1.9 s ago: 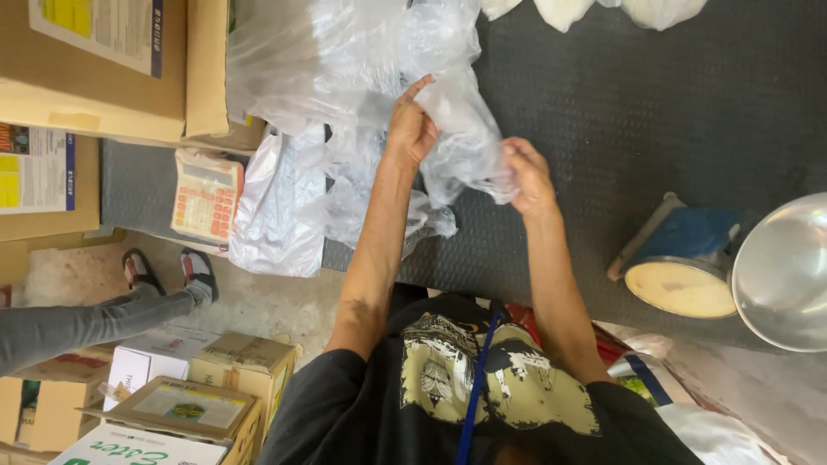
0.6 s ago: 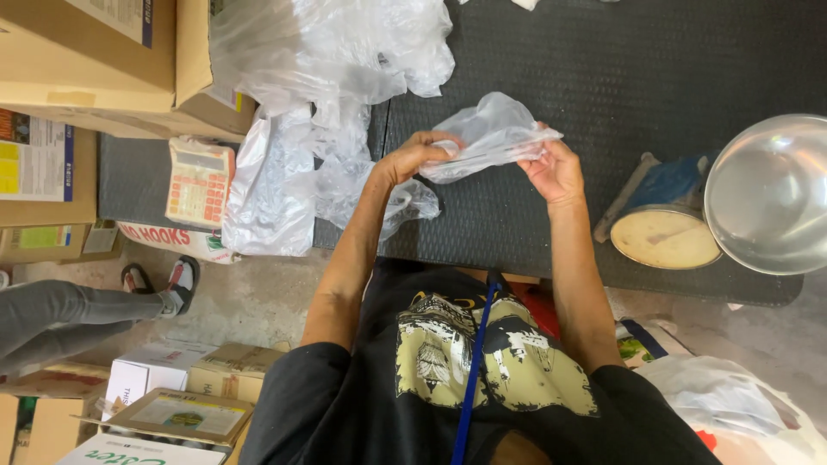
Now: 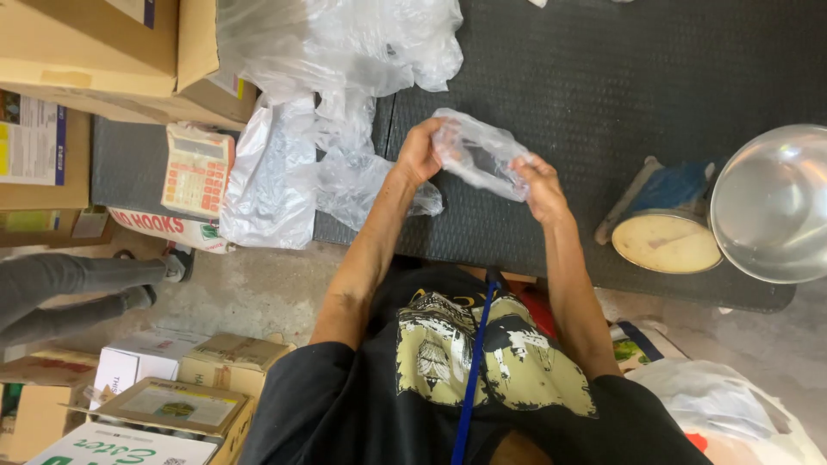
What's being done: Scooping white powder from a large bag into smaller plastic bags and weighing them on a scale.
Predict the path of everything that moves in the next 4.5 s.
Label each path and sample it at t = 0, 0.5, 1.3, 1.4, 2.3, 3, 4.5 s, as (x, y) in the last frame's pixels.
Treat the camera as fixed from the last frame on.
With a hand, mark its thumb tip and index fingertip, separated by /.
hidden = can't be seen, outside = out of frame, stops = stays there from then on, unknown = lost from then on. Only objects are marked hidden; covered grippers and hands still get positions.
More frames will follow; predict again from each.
clear plastic bag: (481, 152) (485, 154) (482, 131) (482, 126) (464, 90) (465, 121) (492, 170)
small bag of white powder: (538, 3) (538, 3) (538, 3) (538, 3) outside (506, 200) (476, 207)
left hand: (442, 120)/(456, 120) (454, 132)/(455, 132) (448, 137)/(460, 121) (449, 130)/(455, 112) (431, 105)/(427, 81) (432, 158)/(435, 127) (445, 188)/(451, 185)
right hand: (516, 160)/(511, 159) (543, 154)/(531, 147) (508, 142)/(516, 101) (507, 123)/(506, 97) outside (543, 209)/(545, 196) (494, 202)/(492, 190)

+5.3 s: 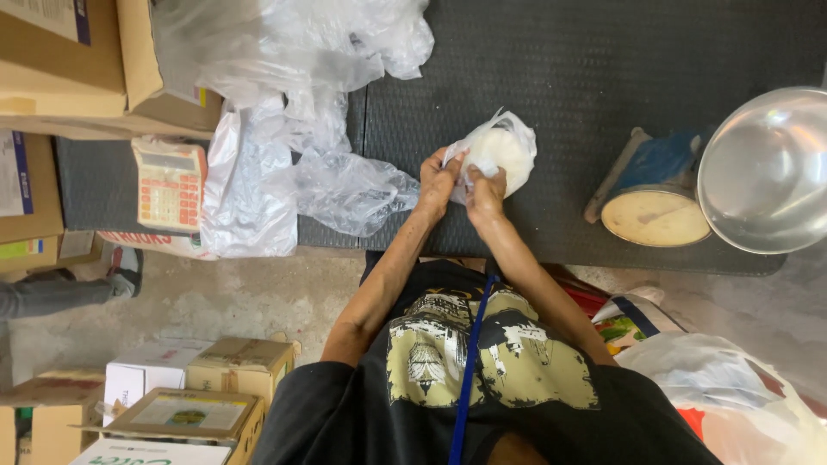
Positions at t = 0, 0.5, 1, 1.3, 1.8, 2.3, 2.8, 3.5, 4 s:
clear plastic bag: (498, 145) (489, 156) (491, 158) (503, 156) (494, 151) (504, 154) (484, 151) outside outside
small bag of white powder: (500, 158) (493, 153) (494, 160) (503, 157) (502, 156) (500, 157) (477, 152) outside outside
left hand: (462, 153)/(469, 151) (457, 152)/(461, 145) (451, 143)/(457, 139) (476, 148)/(477, 115) (485, 153)/(495, 140) (477, 158)/(492, 123) (440, 136)/(444, 138) outside outside
right hand: (476, 164)/(490, 154) (522, 134)/(532, 126) (536, 143)/(534, 145) (544, 133)/(540, 134) (535, 133)/(529, 133) (541, 134)/(541, 126) (531, 141)/(524, 143) outside outside

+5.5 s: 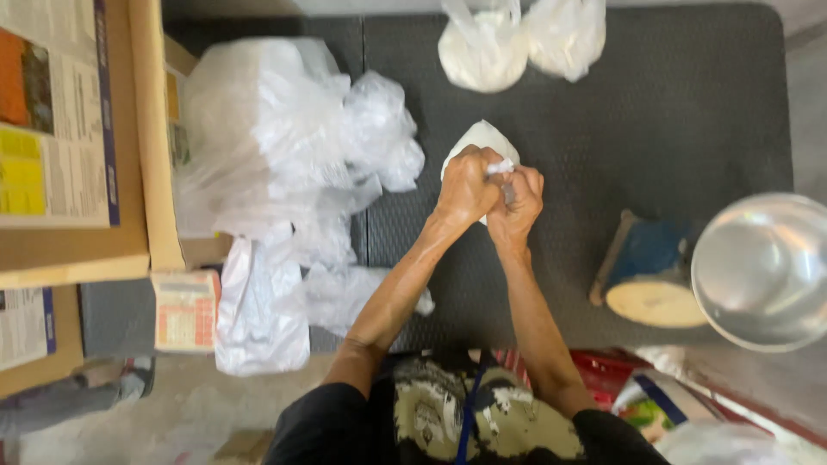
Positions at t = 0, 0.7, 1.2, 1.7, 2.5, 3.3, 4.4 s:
small bag of white powder: (481, 151) (477, 259) (483, 268) (482, 275) (507, 291) (503, 365) (503, 365)
clear plastic bag: (349, 296) (349, 296) (349, 296) (349, 296) (383, 263) (436, 285) (425, 279)
left hand: (496, 175)/(500, 161) (453, 290)/(453, 267) (485, 305)/(490, 300) (490, 304)/(487, 281) (390, 272)/(388, 268) (431, 298)/(417, 288) (363, 253)/(380, 248)
right hand: (499, 176)/(503, 175) (509, 301)/(516, 293) (515, 297)/(514, 296) (500, 332)/(494, 306) (538, 309)/(533, 293) (487, 268)/(482, 257) (483, 303)/(480, 299)

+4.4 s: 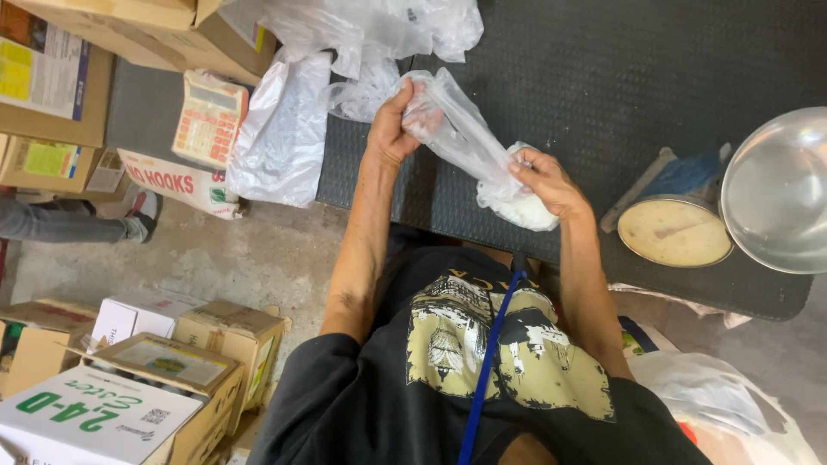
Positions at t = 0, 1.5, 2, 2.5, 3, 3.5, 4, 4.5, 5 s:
small bag of white powder: (523, 200) (523, 200) (523, 200) (523, 200) (531, 197) (535, 198) (493, 181) (501, 161) (500, 159)
clear plastic bag: (459, 132) (485, 133) (494, 130) (486, 127) (497, 127) (530, 133) (489, 156) (507, 154) (496, 159)
left hand: (406, 80)/(423, 83) (406, 114)/(410, 120) (446, 156)/(443, 119) (443, 156)/(439, 128) (462, 169)/(462, 140) (479, 191)/(489, 157) (461, 179)/(468, 162) (467, 169)/(476, 144) (468, 159)/(466, 132)
right hand: (510, 167)/(507, 168) (571, 111)/(561, 100) (537, 144)/(549, 95) (534, 197)/(556, 145) (551, 194)/(553, 184) (563, 187)/(561, 168) (526, 166)/(526, 157) (505, 159)/(519, 147) (537, 159)/(539, 146)

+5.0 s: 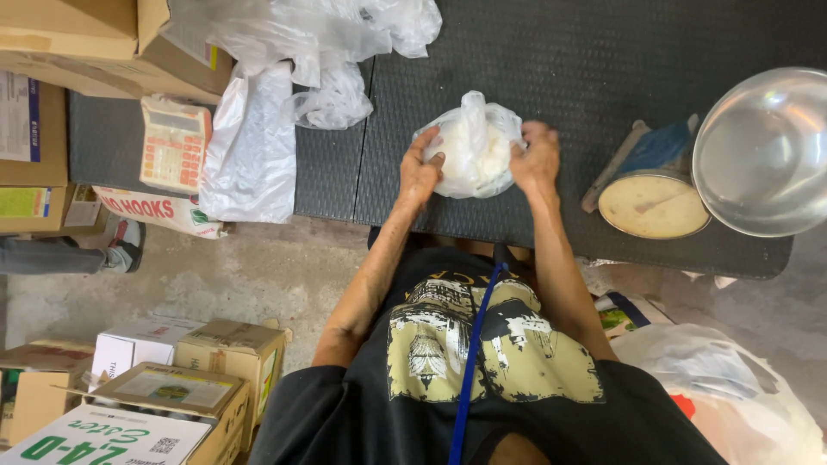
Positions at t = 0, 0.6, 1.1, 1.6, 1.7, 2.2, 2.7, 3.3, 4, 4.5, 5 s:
small bag of white powder: (474, 152) (475, 142) (467, 142) (458, 152) (458, 152) (461, 144) (475, 148) (483, 125) (488, 128) (475, 124) (481, 21)
clear plastic bag: (472, 152) (475, 137) (487, 138) (473, 145) (471, 145) (474, 146) (478, 161) (484, 129) (496, 116) (493, 121) outside
left hand: (443, 157)/(437, 129) (430, 145)/(433, 100) (435, 161)/(432, 110) (419, 166)/(414, 118) (420, 155)/(405, 113) (471, 209)/(459, 202) (480, 221)/(484, 232) (419, 158)/(409, 144) (439, 97)/(446, 104) (425, 93)/(436, 110) outside
right hand: (512, 147)/(513, 134) (525, 129)/(527, 127) (462, 166)/(455, 151) (469, 157)/(469, 143) (468, 156)/(469, 142) (459, 164)/(469, 141) (468, 142)/(474, 131) (521, 119)/(551, 87) (551, 104)/(545, 102) (561, 113)/(549, 97) outside

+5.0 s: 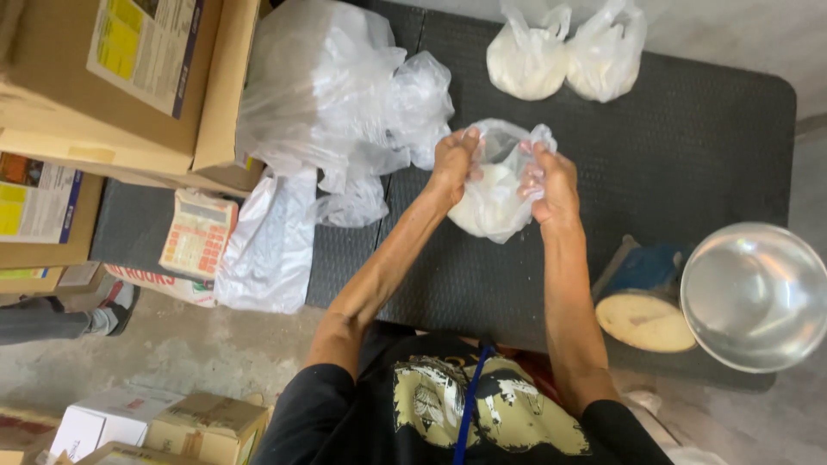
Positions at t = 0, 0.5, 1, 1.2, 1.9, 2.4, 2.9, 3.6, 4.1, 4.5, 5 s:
small bag of white powder: (488, 200) outside outside outside (360, 67) (360, 67) (360, 67) hidden hidden hidden hidden
clear plastic bag: (498, 178) outside outside outside (384, 60) (384, 60) (384, 60) hidden hidden hidden hidden
crumpled clear plastic bag: (351, 201) (351, 201) (351, 201) (351, 201) (348, 189) (401, 239) (347, 225) (345, 242) stops
crumpled clear plastic bag: (420, 106) (420, 106) (420, 106) (420, 106) (420, 106) (420, 106) (441, 146) (461, 248) (464, 259) (472, 268) (456, 265)
left hand: (474, 131)/(482, 138) outside outside outside (377, 216)/(367, 182) (392, 260)/(392, 256) (355, 255)/(350, 240) (419, 280)/(415, 262) (393, 277)/(390, 264) (435, 290)/(426, 272) (401, 282)/(400, 271)
right hand: (540, 144)/(524, 148) outside outside outside (422, 218)/(416, 211) (416, 176)/(422, 161) (425, 180)/(434, 164) (506, 264)/(503, 260) (542, 281)/(538, 270) (495, 286)/(491, 270) (491, 289)/(493, 276)

